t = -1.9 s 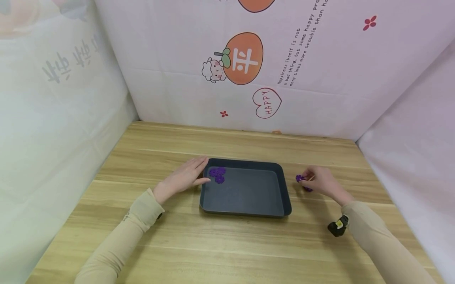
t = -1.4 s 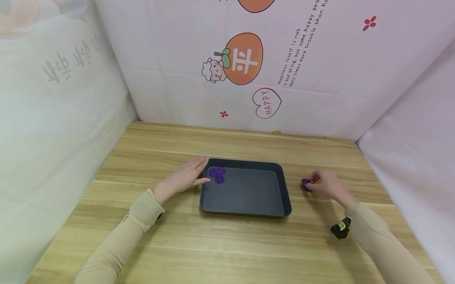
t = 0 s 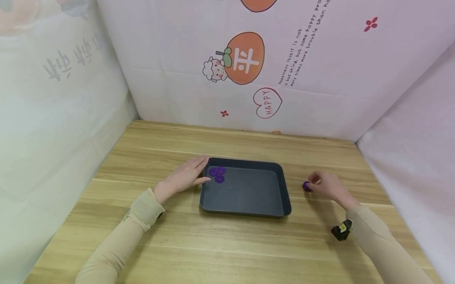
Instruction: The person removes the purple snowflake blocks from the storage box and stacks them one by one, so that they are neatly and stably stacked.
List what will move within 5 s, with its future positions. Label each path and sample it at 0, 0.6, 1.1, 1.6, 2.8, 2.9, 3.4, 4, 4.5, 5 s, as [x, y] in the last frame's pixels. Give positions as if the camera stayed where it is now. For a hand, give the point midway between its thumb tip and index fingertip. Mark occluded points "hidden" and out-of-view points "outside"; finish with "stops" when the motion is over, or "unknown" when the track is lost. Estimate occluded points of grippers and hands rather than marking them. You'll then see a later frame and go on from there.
right hand: [312, 183] [289, 175] [258, 171] [236, 173] [224, 178] [224, 178] [225, 178] stops

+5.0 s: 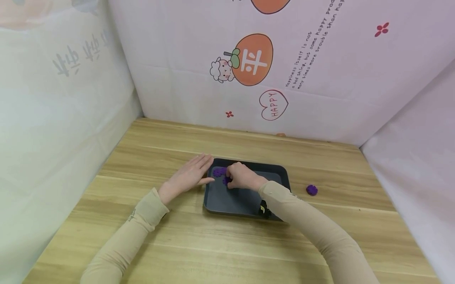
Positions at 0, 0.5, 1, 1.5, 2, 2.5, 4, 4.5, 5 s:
purple snowflake block: [227, 181] [229, 181] [233, 181] [245, 181] [260, 177] [275, 178] [314, 184] [313, 188] [313, 188]
right hand: [232, 181] [234, 182] [238, 182] [250, 181] [267, 179] [282, 180] [319, 187] stops

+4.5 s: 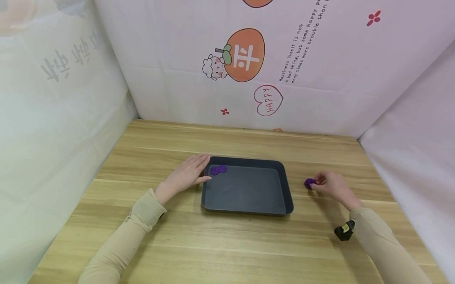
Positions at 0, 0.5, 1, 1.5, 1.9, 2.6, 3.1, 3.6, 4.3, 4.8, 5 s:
right hand: [317, 185] [316, 184] [309, 178] [292, 173] [272, 168] [249, 167] [238, 169] [231, 169] [226, 172] stops

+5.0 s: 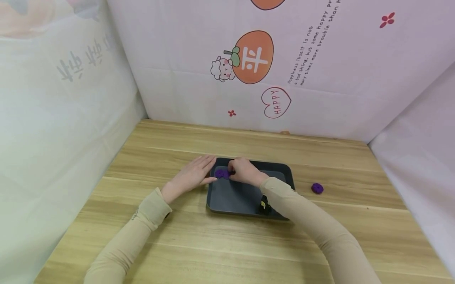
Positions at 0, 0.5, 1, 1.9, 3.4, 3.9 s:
purple snowflake block: [227, 174] [227, 174] [228, 175] [243, 177] [285, 175] [301, 175]
right hand: [233, 175] [233, 175] [235, 176] [250, 178] [294, 177] [309, 178]

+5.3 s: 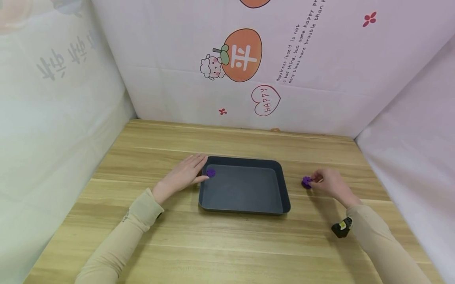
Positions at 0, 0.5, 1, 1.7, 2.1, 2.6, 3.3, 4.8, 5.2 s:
right hand: [315, 183] [316, 182] [306, 176] [288, 170] [275, 168] [256, 167] [240, 169] [218, 173] [216, 173]

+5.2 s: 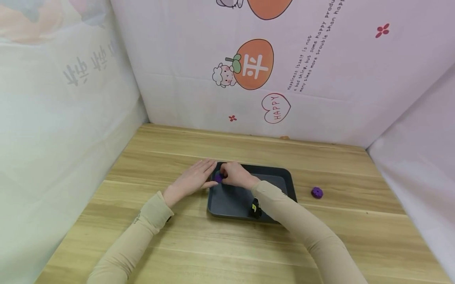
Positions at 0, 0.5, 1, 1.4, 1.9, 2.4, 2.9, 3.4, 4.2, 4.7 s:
purple snowflake block: [218, 178] [219, 178] [220, 178] [224, 180] [238, 179] [257, 175] [272, 175] [289, 175] [312, 181] [317, 186]
right hand: [225, 178] [226, 178] [228, 179] [230, 179] [245, 179] [264, 177] [280, 177] [297, 177] [320, 184] [325, 189]

